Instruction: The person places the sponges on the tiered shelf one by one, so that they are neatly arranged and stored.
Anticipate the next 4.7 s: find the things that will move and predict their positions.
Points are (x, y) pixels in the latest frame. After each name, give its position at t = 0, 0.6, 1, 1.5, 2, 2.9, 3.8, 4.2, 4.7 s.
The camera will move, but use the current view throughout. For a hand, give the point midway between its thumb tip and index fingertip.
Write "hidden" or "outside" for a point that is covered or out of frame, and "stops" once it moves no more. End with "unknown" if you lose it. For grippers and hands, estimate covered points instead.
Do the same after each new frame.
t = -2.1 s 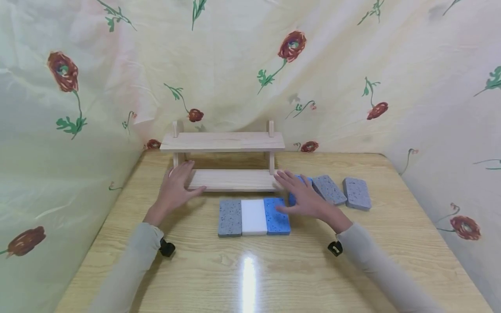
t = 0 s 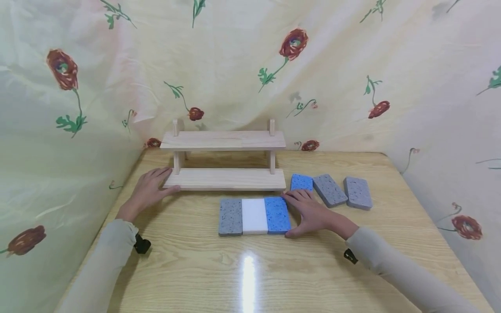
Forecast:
blue speckled sponge: (277, 214) (277, 214) (277, 214) (279, 214) (280, 213) (265, 196) (231, 161) (218, 148) (203, 137)
right hand: (291, 214) (290, 214) (290, 214) (292, 214) (294, 213) (280, 195) (246, 163) (233, 150) (219, 139)

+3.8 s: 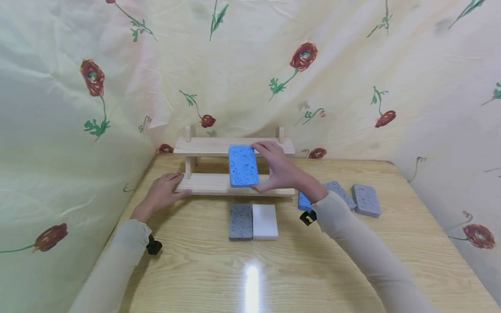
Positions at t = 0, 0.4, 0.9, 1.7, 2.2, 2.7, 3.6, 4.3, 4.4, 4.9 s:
blue speckled sponge: (243, 165) (231, 152) (216, 142) (206, 133) (207, 138) (206, 140) stops
right hand: (258, 167) (246, 154) (231, 144) (220, 136) (221, 139) (219, 141) (219, 143) (219, 142) stops

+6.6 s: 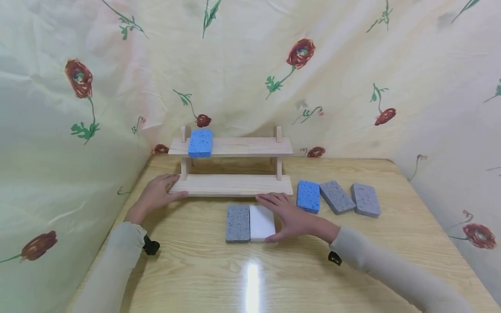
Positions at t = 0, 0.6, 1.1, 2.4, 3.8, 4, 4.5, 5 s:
white sponge: (262, 223) (262, 223) (262, 223) (262, 223) (263, 222) (265, 222) (267, 221) (264, 212)
right hand: (268, 218) (274, 222) (276, 223) (276, 223) (278, 222) (279, 221) (283, 218) (280, 208)

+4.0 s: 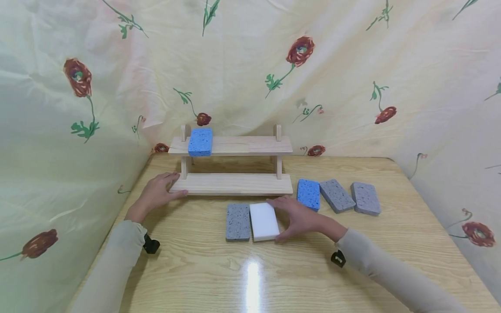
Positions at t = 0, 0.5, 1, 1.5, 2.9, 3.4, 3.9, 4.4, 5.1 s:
white sponge: (265, 221) (267, 219) (264, 211) (256, 198) (237, 154) (232, 141) (229, 136) stops
right hand: (279, 220) (283, 216) (280, 207) (272, 195) (253, 153) (248, 141) (245, 136) (244, 136) (242, 139)

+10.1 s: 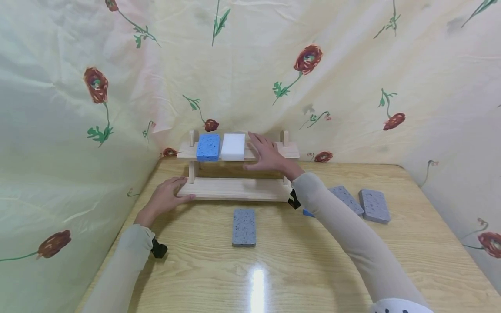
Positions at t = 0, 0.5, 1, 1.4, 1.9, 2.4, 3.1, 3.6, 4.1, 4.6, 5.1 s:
right hand: (254, 150) (255, 158) (256, 170) (257, 183) (257, 198) (257, 211) (257, 222) (257, 227) stops

